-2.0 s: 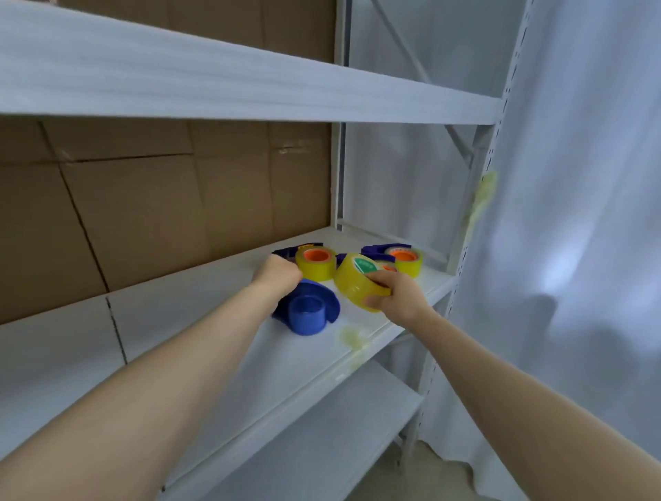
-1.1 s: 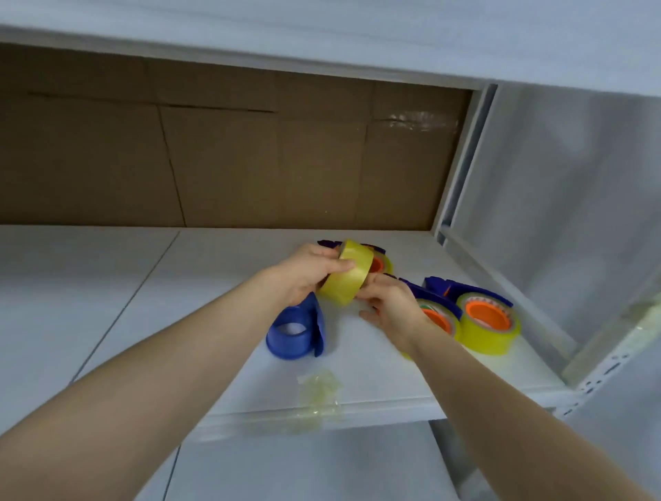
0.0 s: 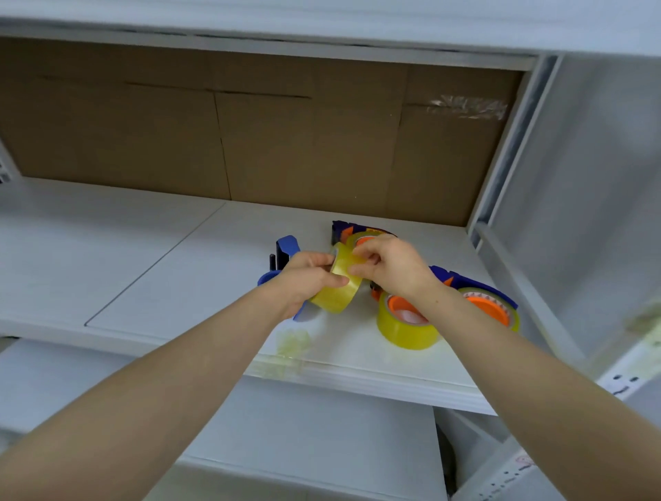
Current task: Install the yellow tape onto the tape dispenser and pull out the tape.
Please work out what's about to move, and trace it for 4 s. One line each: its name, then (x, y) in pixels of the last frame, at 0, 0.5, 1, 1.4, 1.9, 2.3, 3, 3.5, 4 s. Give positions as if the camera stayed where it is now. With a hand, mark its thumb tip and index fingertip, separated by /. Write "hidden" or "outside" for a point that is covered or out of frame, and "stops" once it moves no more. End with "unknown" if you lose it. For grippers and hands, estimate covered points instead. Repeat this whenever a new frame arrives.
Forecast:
yellow tape roll with green-white core: (339, 280) (353, 293) (351, 282) (350, 253) (299, 228) (242, 235) (257, 270) (272, 274) (276, 290)
blue tape dispenser: (283, 267) (283, 267) (288, 274) (288, 276) (232, 285) stops
left hand: (347, 285)/(348, 266) (356, 274)/(357, 269) (296, 304)/(299, 276) (299, 297)/(301, 266) (309, 248)/(304, 232) (253, 252)/(250, 221) (259, 299)/(268, 287) (267, 300)/(281, 283) (281, 314)/(275, 311)
right hand: (349, 263)/(352, 251) (375, 258)/(369, 260) (373, 252)/(365, 249) (374, 219)/(369, 219) (324, 186)/(320, 181) (305, 214)/(301, 215) (307, 266)/(311, 279) (305, 274)/(312, 282) (298, 280)/(307, 280)

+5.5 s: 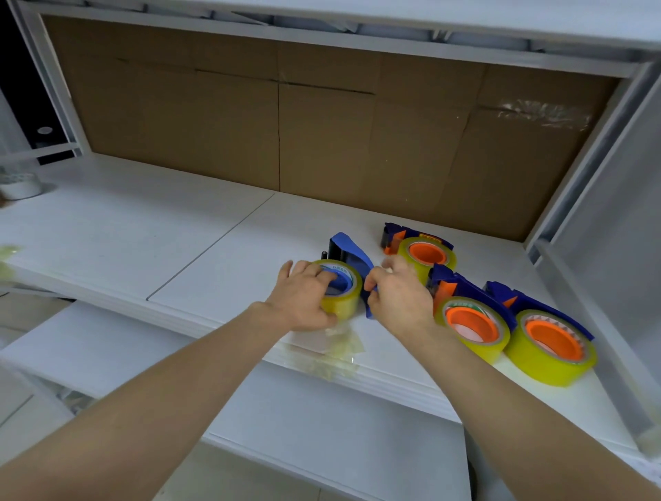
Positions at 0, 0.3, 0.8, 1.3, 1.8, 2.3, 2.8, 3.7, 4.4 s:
yellow tape roll with green-white core: (338, 287) (326, 286) (346, 270) (356, 283) (362, 280) (364, 281) (364, 282) (372, 284) (372, 287)
blue tape dispenser: (348, 269) (344, 266) (343, 292) (357, 290) (361, 283) (361, 283) (362, 284) (363, 284) (368, 292)
left hand: (336, 314)/(336, 274) (308, 286)/(296, 255) (315, 250)/(322, 281) (357, 250)/(348, 274) (365, 277)/(371, 266) (370, 271)/(373, 267) (370, 272)/(372, 268) (380, 293)/(382, 275) (382, 286)/(384, 275)
right hand: (373, 289)/(367, 280) (326, 306)/(326, 291) (338, 296)/(338, 272) (354, 318)/(350, 294) (368, 276)/(362, 272) (370, 282)/(368, 275) (369, 292)/(370, 285) (386, 230)/(385, 233) (393, 227)/(389, 234)

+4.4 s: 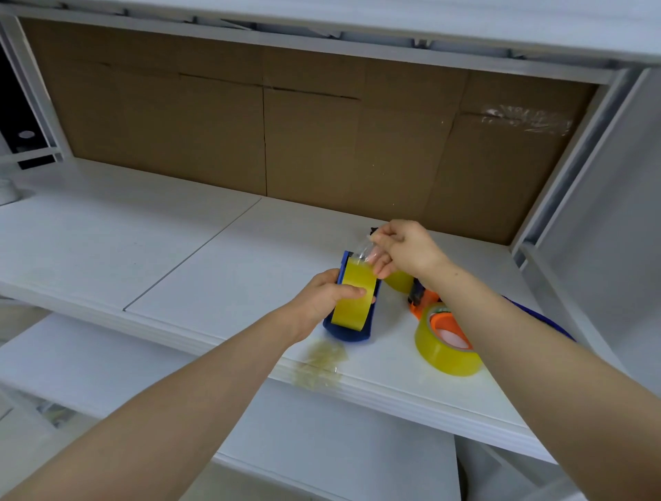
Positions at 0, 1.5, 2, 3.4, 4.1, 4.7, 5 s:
yellow tape roll with green-white core: (355, 294) (362, 296) (364, 298) (385, 284) (370, 275) (356, 287) (348, 289)
blue tape dispenser: (351, 300) (346, 298) (347, 299) (362, 292) (342, 250) (343, 286) (340, 289)
left hand: (364, 293)/(367, 282) (378, 281)/(370, 280) (375, 290)/(369, 282) (384, 266)/(384, 266) (393, 300)/(366, 264) (373, 306)/(365, 281) (363, 302)/(358, 280)
right hand: (376, 233)/(372, 240) (362, 258)/(371, 270) (368, 264)/(375, 282) (394, 236)/(390, 253) (383, 264)/(385, 262) (369, 279)/(368, 272) (356, 270)/(361, 251)

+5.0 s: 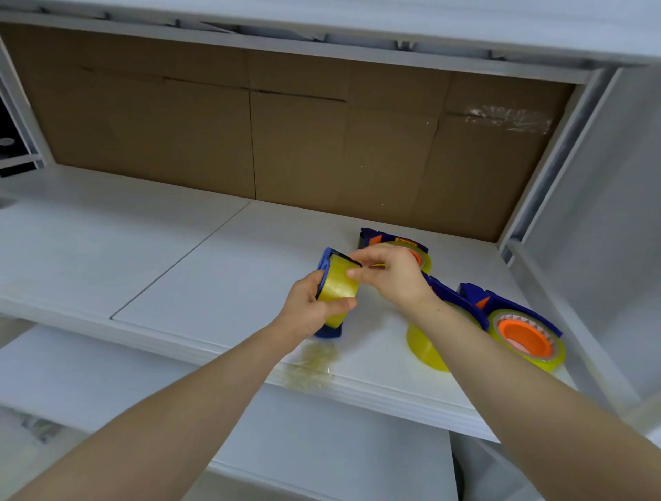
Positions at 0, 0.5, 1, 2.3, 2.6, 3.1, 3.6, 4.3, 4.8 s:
yellow tape roll with green-white core: (339, 289) (339, 291) (336, 295) (321, 300) (320, 303) (323, 305) (329, 308) (325, 310) (318, 307)
blue tape dispenser: (330, 289) (330, 291) (325, 291) (332, 311) stops
left hand: (354, 302)/(349, 280) (357, 310)/(348, 285) (352, 311)/(344, 285) (329, 270)/(324, 291) (331, 281)/(317, 291) (335, 266)/(326, 286) (342, 265)/(330, 286) (339, 269)/(327, 295) (326, 278)/(320, 293)
right hand: (346, 270)/(351, 251) (344, 259)/(348, 255) (326, 289)/(341, 266) (353, 248)/(359, 254) (364, 266)/(365, 273) (371, 281)/(374, 283) (368, 308)/(370, 310) (370, 275)/(374, 290) (383, 263)/(380, 271)

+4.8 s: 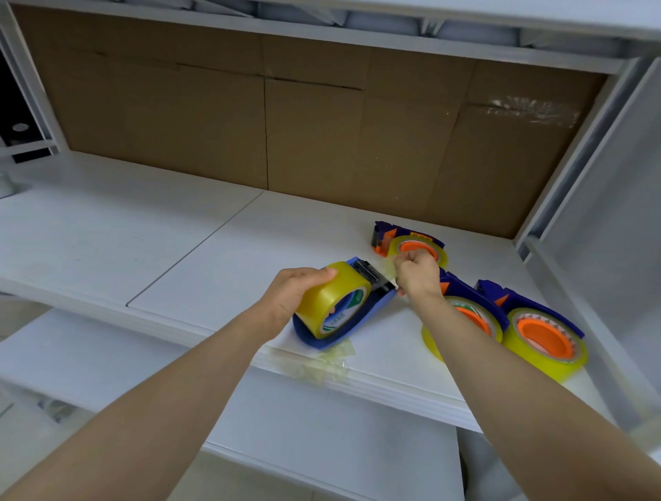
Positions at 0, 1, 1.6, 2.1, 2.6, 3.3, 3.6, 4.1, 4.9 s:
yellow tape roll with green-white core: (335, 301) (323, 300) (317, 294) (328, 278) (344, 274) (348, 263) (372, 265) (429, 241) (520, 273)
blue tape dispenser: (347, 309) (344, 301) (341, 293) (355, 280) (363, 275) (371, 266) (375, 274) (404, 202) (513, 247)
left hand: (345, 272)/(337, 286) (308, 251)/(307, 287) (300, 249)/(302, 273) (311, 233)/(314, 262) (331, 227)/(328, 259) (326, 215)/(345, 250) (386, 265)/(386, 252) (432, 262)/(421, 237) (523, 279)/(513, 283)
right hand: (400, 258)/(397, 265) (400, 243)/(396, 251) (357, 273)/(342, 272) (396, 230)/(378, 239) (391, 236)/(381, 240) (356, 280)/(360, 273) (364, 281)/(366, 270) (438, 264)/(427, 258) (580, 307)/(563, 288)

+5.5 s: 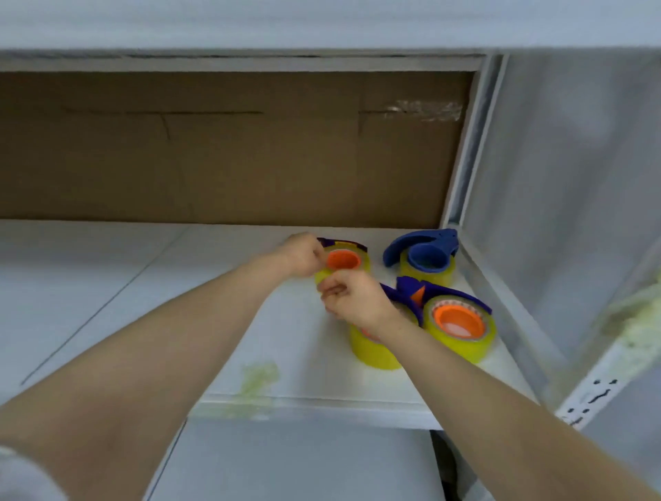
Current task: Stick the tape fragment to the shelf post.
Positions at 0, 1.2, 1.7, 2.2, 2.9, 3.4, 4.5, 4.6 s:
crumpled yellowish tape scrap: (254, 388) (254, 388) (254, 388) (254, 388) (254, 388) (238, 396) (210, 412) (193, 389)
small clear tape strip: hidden (247, 365) (256, 381) (211, 376) (239, 366) hidden hidden hidden
left hand: (322, 265)/(325, 267) (232, 379)/(246, 365) (251, 394)/(251, 388) (217, 391)/(221, 358) (245, 398)/(238, 353) (226, 390)/(231, 363) (197, 403)/(202, 400) (191, 379)/(196, 375)
right hand: (332, 299)/(319, 292) (251, 368)/(258, 361) (262, 373)/(257, 372) (289, 361)/(278, 338) (275, 359)/(280, 350) (258, 371)/(259, 388) (201, 468)/(200, 391) (179, 453)/(175, 371)

